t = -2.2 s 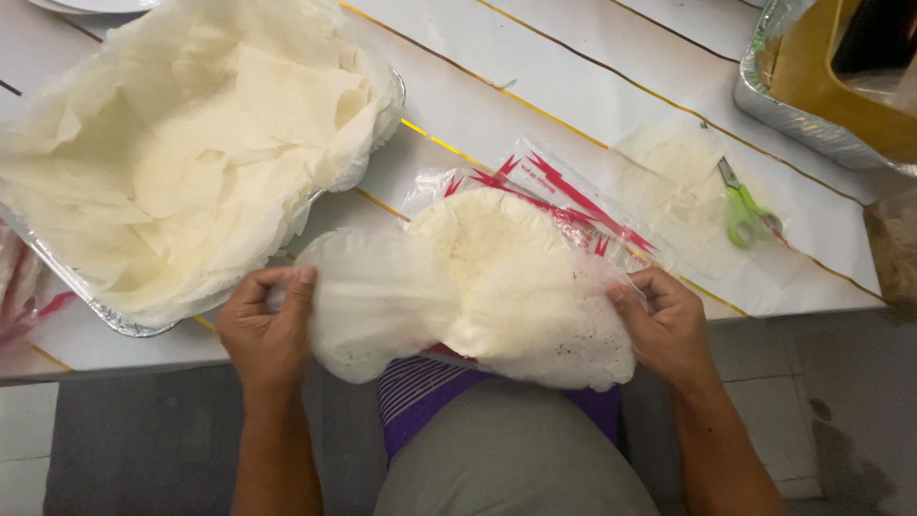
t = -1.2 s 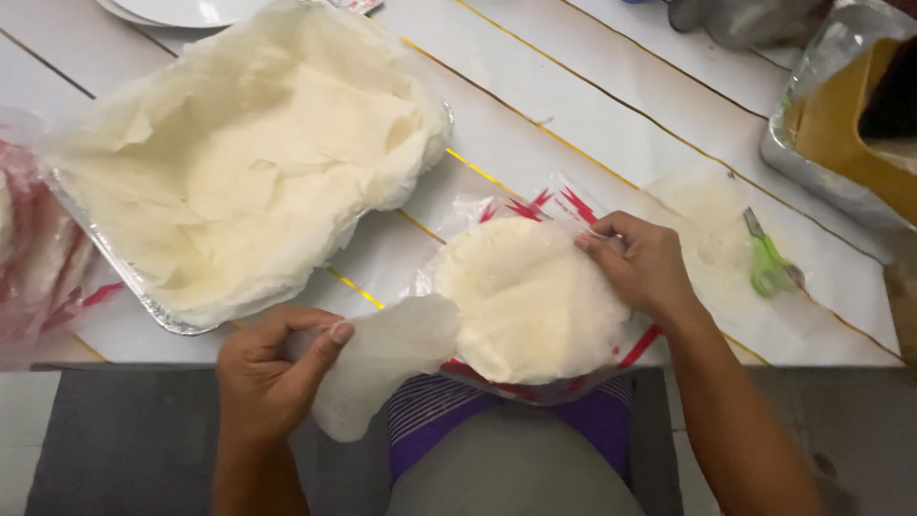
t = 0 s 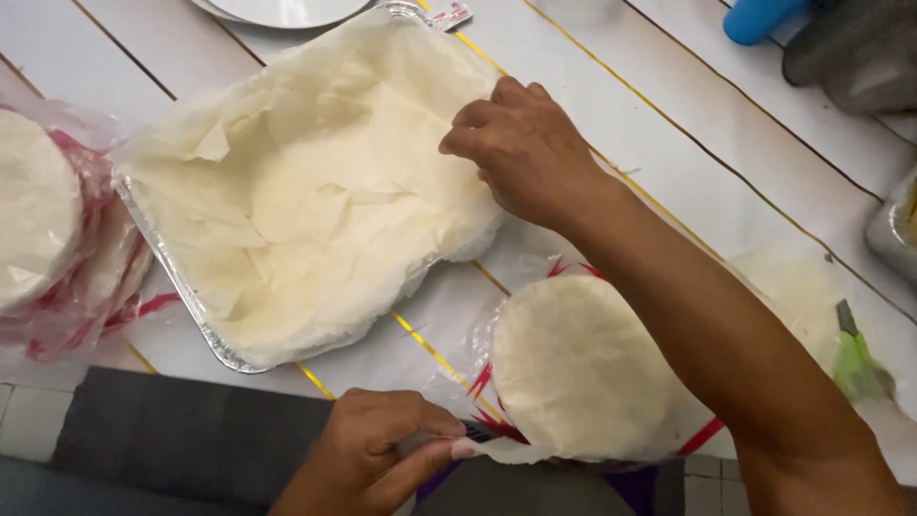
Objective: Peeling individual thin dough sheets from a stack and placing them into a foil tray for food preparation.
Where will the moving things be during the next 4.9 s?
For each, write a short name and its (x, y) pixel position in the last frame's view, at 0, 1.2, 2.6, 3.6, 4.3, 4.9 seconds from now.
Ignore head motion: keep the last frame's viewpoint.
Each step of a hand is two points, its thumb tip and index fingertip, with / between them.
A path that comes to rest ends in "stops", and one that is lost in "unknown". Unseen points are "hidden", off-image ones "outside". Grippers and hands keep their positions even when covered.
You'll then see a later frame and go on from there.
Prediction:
thin round dough sheet: (490, 450) (445, 432) (299, 349) (378, 239) (472, 143) (471, 150)
left hand: (471, 451)/(460, 438) (411, 436)/(408, 429) (327, 317)/(318, 316) (377, 163)/(384, 175) (460, 71)/(460, 77) (466, 90)/(464, 30)
right hand: (497, 155)/(451, 147) (495, 81)/(489, 26) (472, 57)/(474, 6) (442, 109)/(449, 42) (501, 62)/(481, 56) (501, 108)/(509, 95)

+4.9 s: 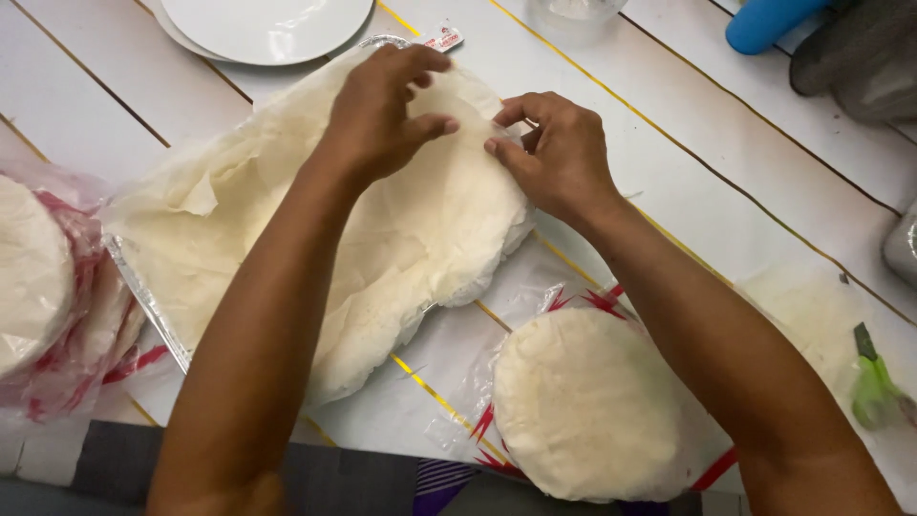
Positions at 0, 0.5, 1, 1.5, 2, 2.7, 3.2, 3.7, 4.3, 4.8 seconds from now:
thin round dough sheet: (587, 403) (587, 403) (587, 403) (587, 403) (587, 403) (587, 403) (587, 403) (587, 403) (596, 404) (623, 398)
left hand: (454, 128)/(449, 69) (409, 221)/(410, 170) (403, 211)/(404, 157) (427, 244)/(427, 168) (408, 228)/(411, 153) (511, 479)/(517, 418) (552, 487)/(550, 444) (577, 493)/(576, 461) (599, 507)/(593, 462) (561, 413)/(554, 405)
right hand: (491, 145)/(499, 132) (493, 152)/(492, 100) (481, 168)/(481, 129) (479, 188)/(485, 116) (527, 208)/(541, 144) (660, 448)/(689, 373) (630, 501)/(650, 427) (647, 497)/(653, 464) (689, 474)/(686, 464) (700, 387)/(684, 383)

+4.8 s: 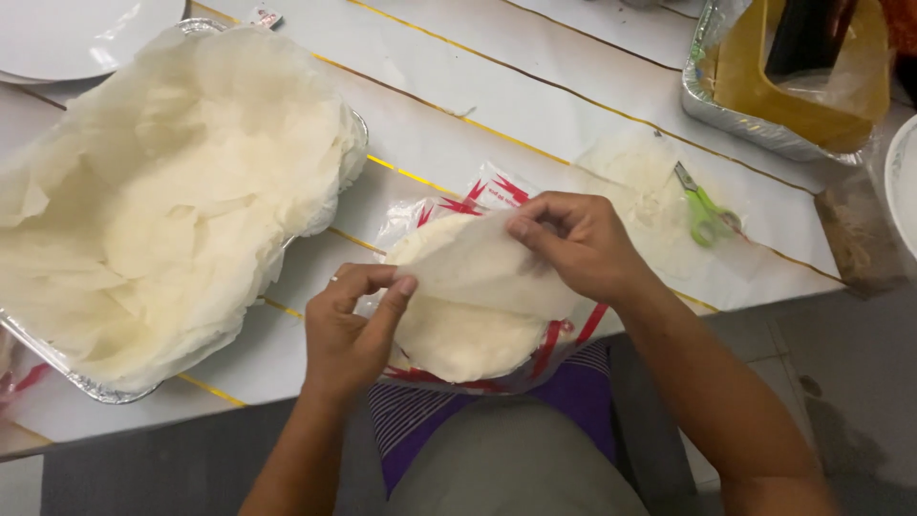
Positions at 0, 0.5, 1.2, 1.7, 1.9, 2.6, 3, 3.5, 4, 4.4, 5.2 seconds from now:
thin round dough sheet: (484, 272) (463, 294) (430, 343) (323, 284) (269, 221) (273, 172) stops
left hand: (410, 283)/(405, 280) (383, 281)/(384, 276) (376, 336)/(351, 289) (276, 254)/(264, 251) (197, 165)/(187, 173) (218, 149)/(213, 145) (211, 169)/(207, 155) (212, 169)/(209, 156) (229, 166)/(213, 139) (226, 178)/(227, 160) (337, 320)/(336, 313)
right hand: (517, 227)/(509, 231) (492, 254)/(488, 240) (433, 305)/(422, 290) (367, 296)/(357, 245) (318, 211)/(319, 184) (307, 158)/(291, 99) (302, 144)/(290, 102) (310, 151)/(304, 134) (315, 152)/(317, 125) (350, 170)/(353, 145) (572, 274)/(574, 253)

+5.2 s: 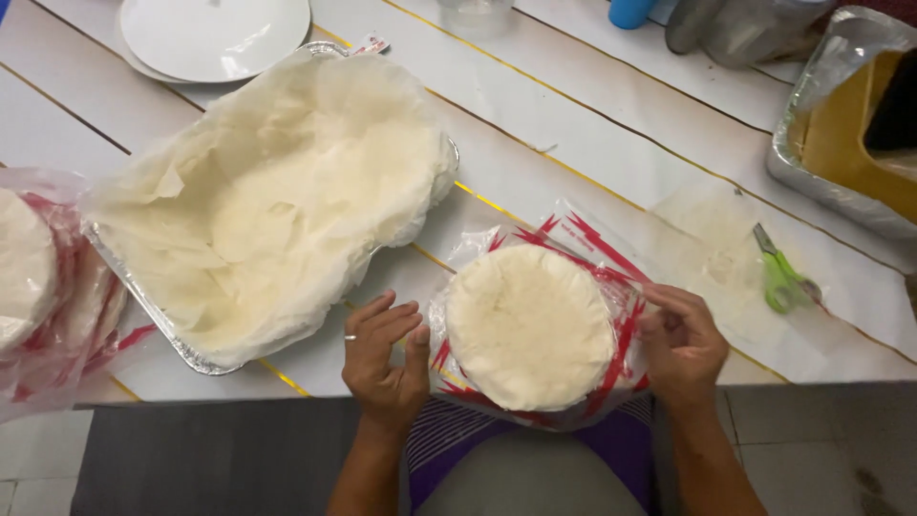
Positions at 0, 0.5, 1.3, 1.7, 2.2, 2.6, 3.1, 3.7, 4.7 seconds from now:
left hand: (420, 328)/(418, 321) (442, 323)/(437, 326) (448, 324)/(443, 326) (438, 396)/(436, 388) (502, 431)/(499, 415) (504, 429)/(495, 400) (500, 426)/(493, 403) (510, 429)/(503, 399) (495, 437)/(497, 390)
right hand: (644, 318)/(647, 297) (628, 321)/(643, 296) (622, 323)/(639, 297) (570, 413)/(600, 347) (524, 410)/(538, 375) (542, 420)/(573, 381) (616, 412)/(659, 364) (540, 404)/(553, 388) (530, 400)/(543, 388)

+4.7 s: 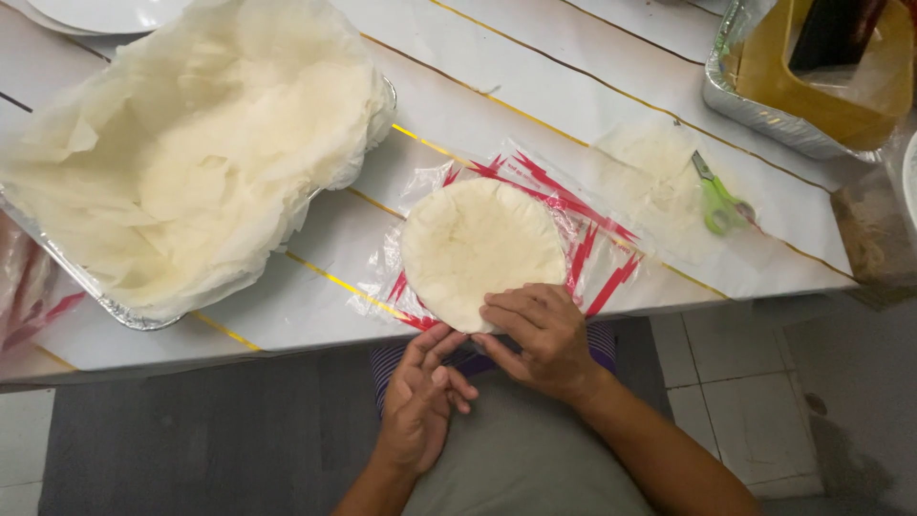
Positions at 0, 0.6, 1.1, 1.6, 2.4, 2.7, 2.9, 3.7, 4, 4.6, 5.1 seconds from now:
left hand: (443, 368)/(447, 328) (448, 373)/(450, 326) (444, 363)/(453, 320) (434, 361)/(446, 329) (439, 366)/(445, 326) (446, 359)/(436, 324) (451, 360)/(437, 321) (478, 343)/(473, 330) (480, 343)/(471, 324) (454, 322)/(458, 317) (438, 309)/(435, 287)
right hand: (474, 328)/(485, 314) (504, 324)/(500, 319) (515, 331)/(513, 323) (513, 333)/(511, 325) (484, 348)/(503, 327) (485, 348)/(504, 327) (485, 348)/(504, 327) (493, 342)/(510, 322) (493, 346)/(510, 323) (496, 348)/(500, 318) (478, 303)/(475, 295)

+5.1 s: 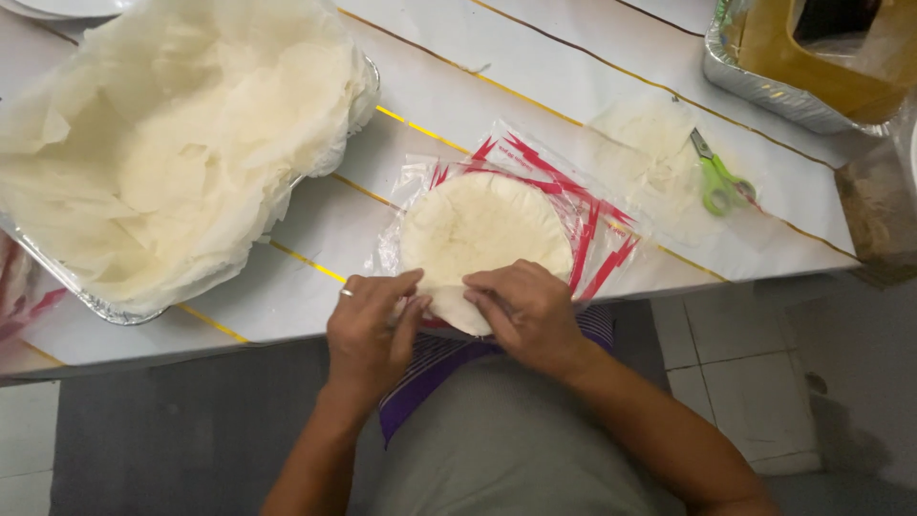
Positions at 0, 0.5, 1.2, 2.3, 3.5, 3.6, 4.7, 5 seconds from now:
left hand: (427, 297)/(423, 275) (461, 320)/(445, 265) (463, 298)/(457, 270) (467, 310)/(472, 277) (496, 293)/(492, 280) (496, 294)/(491, 281) (506, 293)/(505, 293) (503, 285)/(502, 288)
right hand: (468, 290)/(464, 283) (465, 283)/(461, 273) (482, 337)/(489, 284) (528, 284)/(523, 280) (636, 280)/(641, 253) (634, 281)/(640, 253) (534, 301)/(538, 290) (533, 290)/(541, 290)

